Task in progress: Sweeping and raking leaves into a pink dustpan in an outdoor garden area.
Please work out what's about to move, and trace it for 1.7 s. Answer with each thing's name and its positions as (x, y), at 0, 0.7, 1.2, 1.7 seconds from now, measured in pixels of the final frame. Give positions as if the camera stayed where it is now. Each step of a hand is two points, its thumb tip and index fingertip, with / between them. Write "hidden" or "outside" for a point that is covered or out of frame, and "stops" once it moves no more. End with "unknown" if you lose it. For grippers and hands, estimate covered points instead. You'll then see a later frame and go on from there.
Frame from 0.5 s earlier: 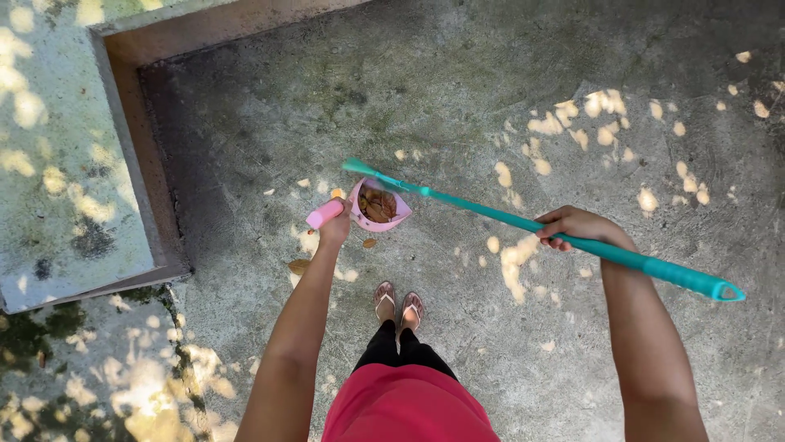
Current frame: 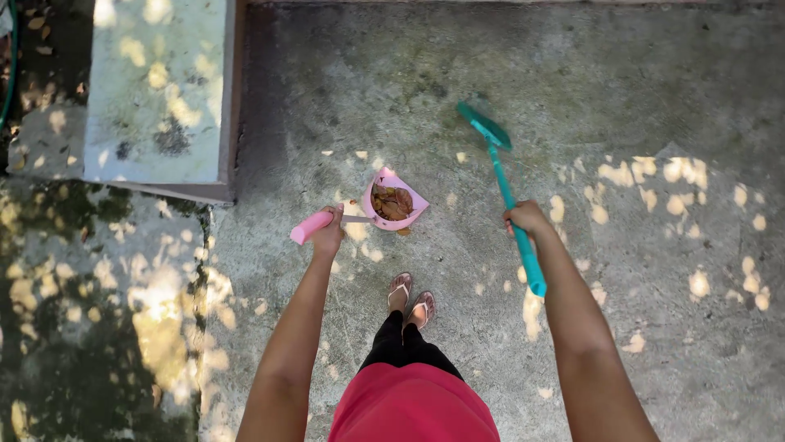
pink long-handled dustpan: (390, 204) (347, 222) (305, 213) (248, 208)
teal broom: (504, 187) (443, 185) (409, 175) (351, 190)
left hand: (341, 205)/(339, 219) (316, 222)/(315, 233) (258, 206)/(262, 219) (218, 209)/(221, 220)
right hand: (503, 215)/(505, 217) (455, 221)/(459, 221) (438, 202)/(436, 196) (373, 203)/(374, 205)

